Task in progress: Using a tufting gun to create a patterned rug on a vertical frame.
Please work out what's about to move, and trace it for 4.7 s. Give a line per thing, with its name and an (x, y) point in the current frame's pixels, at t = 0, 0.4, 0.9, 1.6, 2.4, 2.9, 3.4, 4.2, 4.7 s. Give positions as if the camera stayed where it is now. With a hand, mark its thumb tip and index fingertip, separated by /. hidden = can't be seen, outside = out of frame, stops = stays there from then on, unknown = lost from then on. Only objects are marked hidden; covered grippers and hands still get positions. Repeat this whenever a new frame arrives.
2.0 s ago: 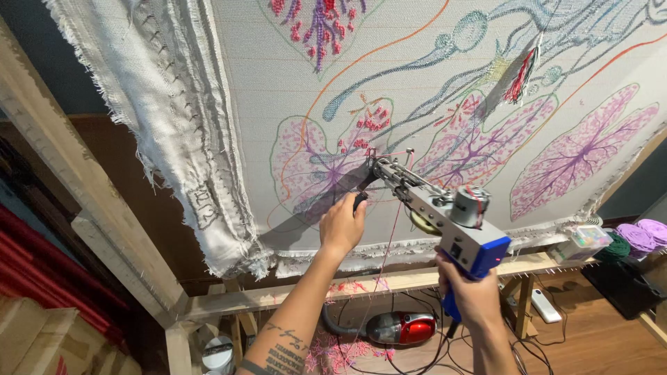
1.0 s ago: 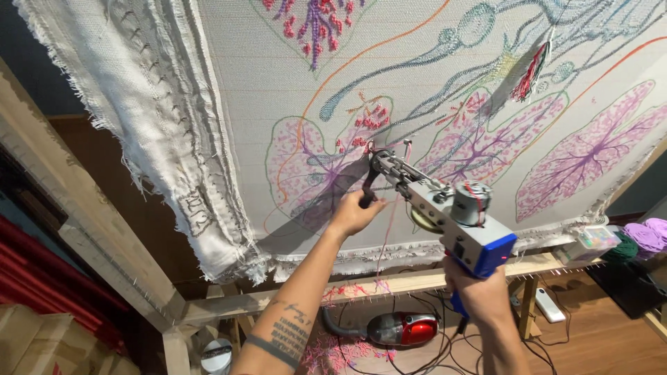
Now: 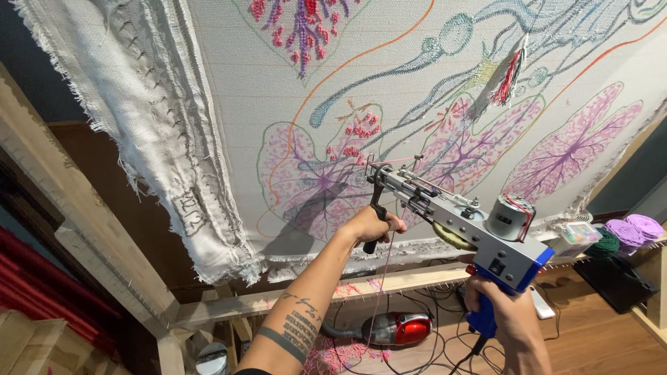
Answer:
silver and blue tufting gun: (474, 231) (462, 229) (453, 227) (423, 208) (443, 210) (493, 227) (506, 231) (467, 227) (444, 212)
left hand: (400, 225)/(402, 230) (402, 222)/(398, 231) (395, 218)/(393, 223) (379, 197)/(374, 201) (391, 197)/(383, 185) (416, 212)/(422, 215) (417, 210)/(420, 213) (408, 216)/(410, 221) (397, 203)/(394, 205)
right hand: (474, 283)/(465, 262) (464, 280)/(457, 261) (454, 276)/(449, 259) (414, 252)/(415, 242) (436, 253)/(438, 240) (494, 280)/(488, 266) (500, 279)/(500, 270) (470, 278)/(466, 266) (442, 255)/(439, 246)

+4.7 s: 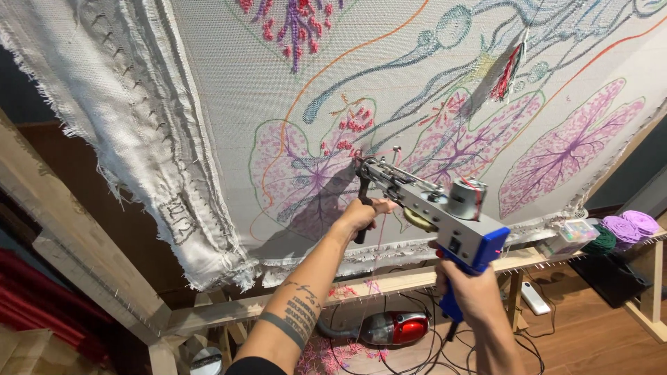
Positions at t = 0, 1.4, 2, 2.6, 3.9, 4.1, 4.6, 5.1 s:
silver and blue tufting gun: (443, 216) (473, 223) (512, 233) (524, 240) (476, 248) (470, 246) (467, 244) (467, 240)
left hand: (394, 206)/(391, 208) (410, 214)/(412, 213) (415, 192)/(411, 202) (357, 172)/(357, 168) (407, 231)/(403, 217) (409, 230)/(409, 229) (410, 229)/(409, 228) (405, 230)/(402, 234)
right hand: (441, 262)/(438, 252) (473, 280)/(464, 260) (500, 286)/(488, 260) (513, 295)/(511, 289) (475, 303)/(464, 280) (469, 301)/(462, 282) (464, 297)/(457, 279) (465, 296)/(456, 272)

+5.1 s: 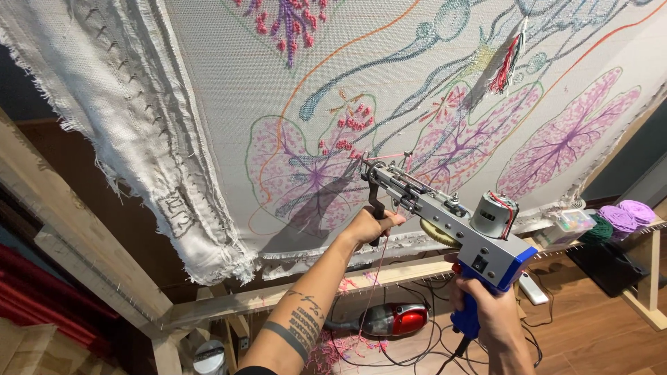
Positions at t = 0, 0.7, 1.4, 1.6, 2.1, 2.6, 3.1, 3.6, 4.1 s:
silver and blue tufting gun: (463, 228) (441, 212) (420, 200) (423, 198) (472, 216) (488, 225) (462, 219) (437, 204) (421, 195)
left hand: (402, 220)/(399, 225) (397, 204)/(393, 203) (379, 191)/(376, 190) (382, 190)/(380, 189) (411, 206)/(414, 213) (410, 224)/(414, 228) (406, 227)/(403, 228) (396, 201)/(387, 203) (385, 188)/(381, 187)
right hand: (461, 283)/(452, 260) (438, 261)/(438, 250) (414, 241)/(412, 231) (417, 240)/(415, 232) (475, 272)/(466, 252) (490, 284)/(483, 258) (466, 275)/(462, 259) (435, 255)/(437, 244) (417, 238)/(419, 235)

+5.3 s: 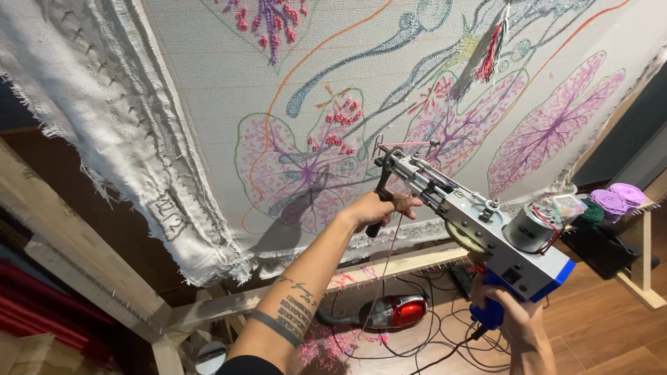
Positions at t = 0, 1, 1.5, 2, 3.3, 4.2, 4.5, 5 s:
silver and blue tufting gun: (490, 232) (453, 214) (427, 195) (415, 185) (480, 214) (448, 199) (421, 188) (418, 182)
left hand: (416, 201)/(418, 206) (388, 220)/(382, 221) (380, 194)/(377, 196) (372, 178)/(372, 179) (403, 206)/(407, 210) (392, 195)/(392, 197) (366, 180)/(353, 185) (364, 175)/(356, 180)
right hand: (487, 293)/(489, 276) (455, 268)/(449, 251) (427, 242)/(424, 230) (410, 227)/(405, 216) (482, 275)/(465, 245) (443, 253)/(434, 234) (405, 230)/(396, 214) (402, 226)/(394, 210)

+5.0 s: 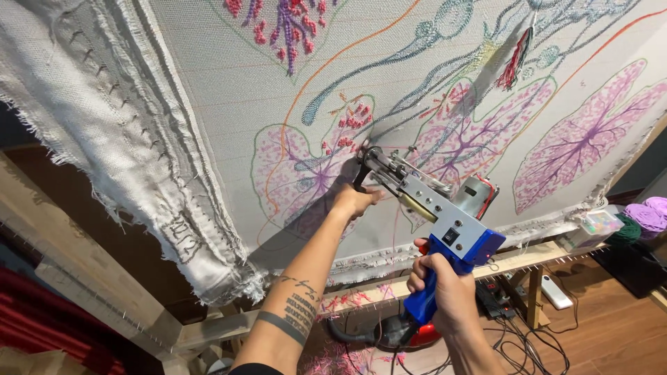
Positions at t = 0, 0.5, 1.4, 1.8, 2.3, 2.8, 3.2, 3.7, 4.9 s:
silver and blue tufting gun: (442, 208) (432, 213) (447, 211) (440, 211) (434, 214) (482, 229) (530, 247) (510, 246) (449, 209)
left hand: (382, 195)/(373, 199) (384, 192)/(384, 188) (389, 189)/(385, 192) (387, 190)/(384, 189) (388, 186)/(385, 186) (397, 215)/(408, 201) (439, 224)/(442, 224) (426, 239)/(425, 238) (404, 202)/(403, 201)
right hand: (426, 260)/(417, 241) (436, 268)/(435, 253) (444, 262)/(434, 245) (437, 265)/(437, 250) (438, 265)/(435, 243) (486, 291)/(483, 263) (534, 314)/(529, 286) (519, 318)/(506, 291) (451, 266)/(445, 257)

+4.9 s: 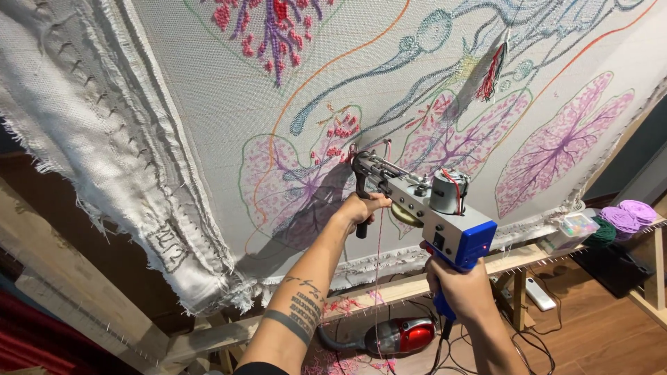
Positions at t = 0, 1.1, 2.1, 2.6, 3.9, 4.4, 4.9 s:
silver and blue tufting gun: (429, 209) (482, 227) (478, 233) (438, 210) (495, 243) (520, 256) (524, 258)
left hand: (388, 204)/(387, 204) (415, 212)/(418, 216) (414, 231)/(414, 230) (393, 204)/(392, 206) (424, 224)/(425, 225) (438, 230)/(439, 230) (404, 201)/(406, 199)
right hand: (431, 262)/(426, 254) (494, 294)/(476, 257) (488, 298)/(469, 262) (438, 260)/(432, 246) (505, 313)/(492, 283) (520, 322)/(518, 314) (517, 323)/(508, 294)

